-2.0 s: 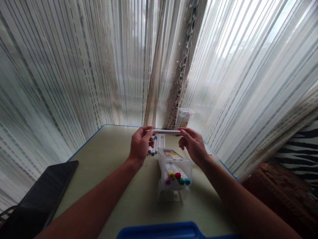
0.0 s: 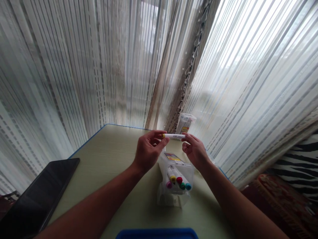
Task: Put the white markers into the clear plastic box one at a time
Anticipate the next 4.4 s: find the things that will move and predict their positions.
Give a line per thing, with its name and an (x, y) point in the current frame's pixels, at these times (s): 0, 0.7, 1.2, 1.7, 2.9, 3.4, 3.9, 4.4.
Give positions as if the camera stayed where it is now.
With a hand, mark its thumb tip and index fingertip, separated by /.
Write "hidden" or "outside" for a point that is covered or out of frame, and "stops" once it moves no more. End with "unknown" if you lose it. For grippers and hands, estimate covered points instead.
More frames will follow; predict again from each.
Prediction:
white marker with yellow ends: (174, 136) (174, 136) (168, 137) stops
left hand: (170, 142)/(168, 134) (168, 139)/(165, 134) (155, 139)/(155, 135) (154, 139)/(154, 135) (171, 141)/(167, 136) (168, 138)/(165, 135) (157, 138)/(157, 135) (158, 138)/(157, 135)
right hand: (186, 134)/(183, 134) (186, 137)/(184, 134) (180, 142)/(180, 136) (179, 142)/(178, 137) (181, 140)/(179, 137) (183, 138)/(181, 136) (181, 139)/(181, 136) (179, 142)/(180, 137)

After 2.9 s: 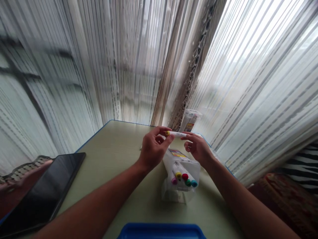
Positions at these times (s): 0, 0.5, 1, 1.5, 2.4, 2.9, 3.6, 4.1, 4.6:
white marker with yellow ends: (176, 134) (175, 133) (175, 133) (174, 133) (172, 133) (173, 133) (175, 132) (174, 133) (171, 131)
left hand: (175, 138)/(171, 132) (172, 135)/(169, 132) (161, 134)/(160, 132) (162, 134)/(160, 131) (161, 135)/(160, 131) (163, 137)/(161, 132) (164, 132)/(162, 132) (161, 128)/(159, 135) (157, 129)/(158, 127)

